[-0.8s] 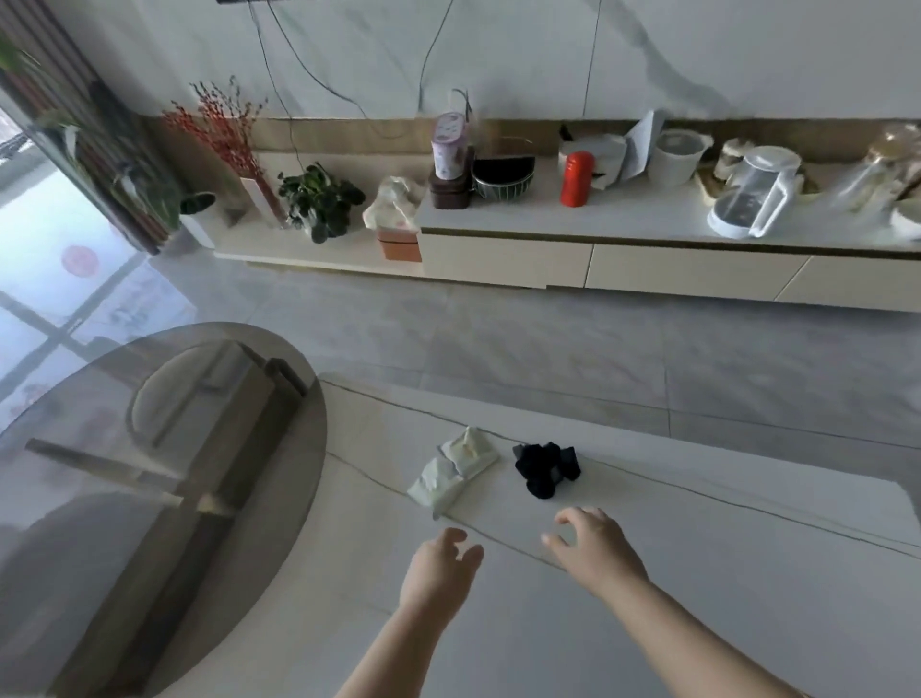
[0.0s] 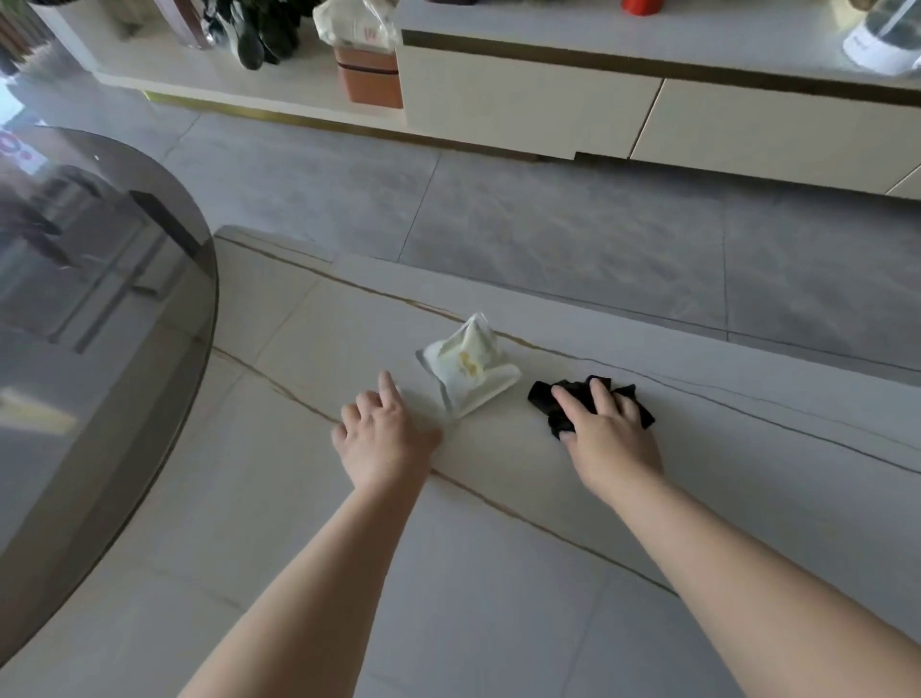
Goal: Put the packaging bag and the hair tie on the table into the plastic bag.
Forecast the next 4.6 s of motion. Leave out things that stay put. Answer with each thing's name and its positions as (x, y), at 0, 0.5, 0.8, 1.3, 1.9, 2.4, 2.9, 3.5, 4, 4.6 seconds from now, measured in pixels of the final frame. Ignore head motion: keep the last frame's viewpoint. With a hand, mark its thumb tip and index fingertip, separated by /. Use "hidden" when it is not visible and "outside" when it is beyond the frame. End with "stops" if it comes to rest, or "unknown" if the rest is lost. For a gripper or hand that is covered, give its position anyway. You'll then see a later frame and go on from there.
pale green-white packaging bags: (463, 370) (480, 335) (505, 363) (537, 567) hidden hidden hidden hidden hidden hidden
black fabric hair tie: (587, 404) (579, 413) (581, 415) (601, 554) hidden hidden hidden hidden hidden hidden
left hand: (433, 420)/(377, 371) (464, 344)/(450, 339) (492, 358)/(462, 343) (511, 497)/(486, 486) unknown
right hand: (562, 423)/(557, 380) (560, 411)/(554, 380) (558, 410)/(558, 380) (585, 539)/(581, 489) unknown

